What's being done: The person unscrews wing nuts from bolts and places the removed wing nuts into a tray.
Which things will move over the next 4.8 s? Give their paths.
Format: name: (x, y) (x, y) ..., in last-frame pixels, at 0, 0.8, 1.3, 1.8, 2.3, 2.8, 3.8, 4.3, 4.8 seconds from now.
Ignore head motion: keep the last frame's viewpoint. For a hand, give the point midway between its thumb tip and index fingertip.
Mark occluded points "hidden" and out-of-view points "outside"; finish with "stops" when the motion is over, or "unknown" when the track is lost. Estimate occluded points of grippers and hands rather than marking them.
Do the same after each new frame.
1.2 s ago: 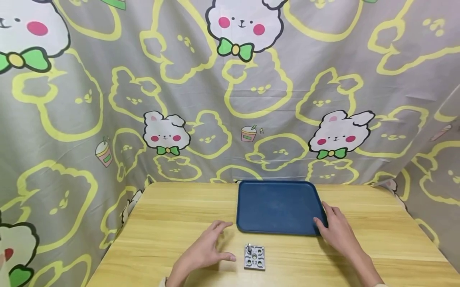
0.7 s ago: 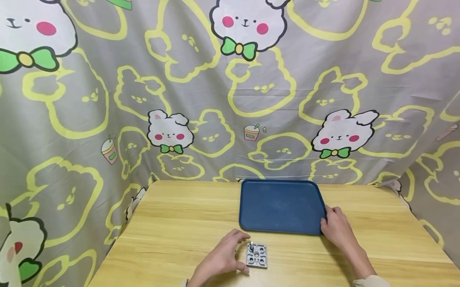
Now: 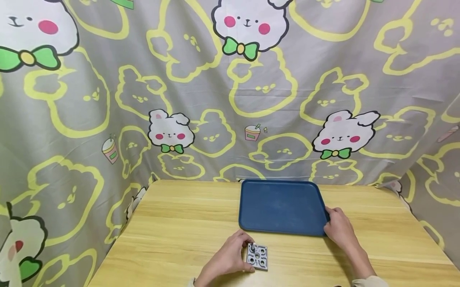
dark blue tray: (283, 207) (269, 207) (262, 208) stops
square metal plate with bolt: (257, 257) (257, 254) (260, 248) (264, 244) (264, 239) (260, 236) (260, 240) (260, 237) (258, 235)
black wing nut: (254, 249) (260, 245) (265, 243) (269, 239) (268, 236) (265, 232) (265, 233) (264, 233) (262, 230)
left hand: (255, 261) (259, 256) (264, 250) (267, 248) (266, 244) (262, 240) (263, 243) (261, 242) (260, 239)
right hand: (332, 216) (316, 218) (309, 217) (306, 217) (296, 212) (272, 225) (265, 237) stops

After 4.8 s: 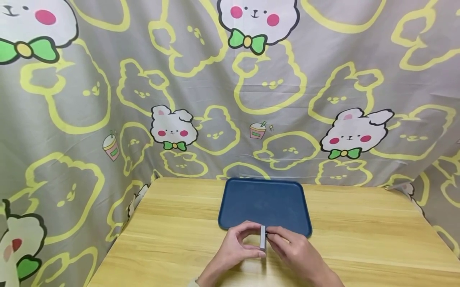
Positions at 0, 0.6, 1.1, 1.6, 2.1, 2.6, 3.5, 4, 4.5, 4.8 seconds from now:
right hand: (268, 241) (272, 235) (272, 238) (269, 240) (270, 240) (274, 229) (269, 239) (269, 242) (268, 241) (271, 230)

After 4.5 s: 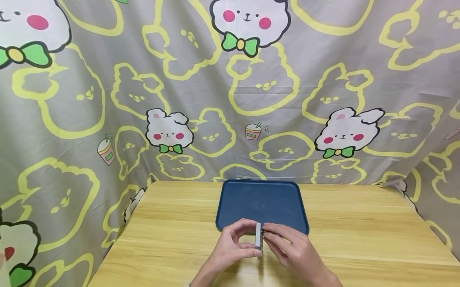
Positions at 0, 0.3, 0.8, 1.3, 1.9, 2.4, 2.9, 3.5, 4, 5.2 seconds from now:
black wing nut: (263, 231) (265, 230) (267, 235) (267, 234) (266, 232) (264, 231) (269, 236) (268, 234) (265, 233) (269, 239)
right hand: (265, 240) (268, 230) (267, 236) (266, 239) (266, 239) (268, 227) (268, 236) (267, 237) (266, 242) (269, 238)

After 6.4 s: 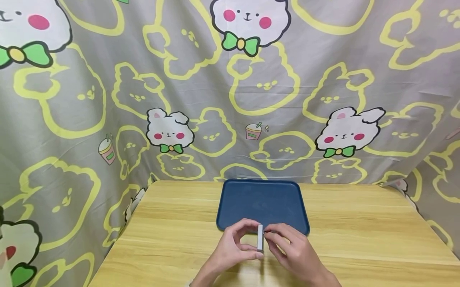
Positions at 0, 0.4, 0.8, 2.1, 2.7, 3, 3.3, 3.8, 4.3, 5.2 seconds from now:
right hand: (266, 241) (265, 234) (271, 229) (265, 240) (266, 239) (270, 230) (269, 235) (269, 238) (267, 240) (267, 236)

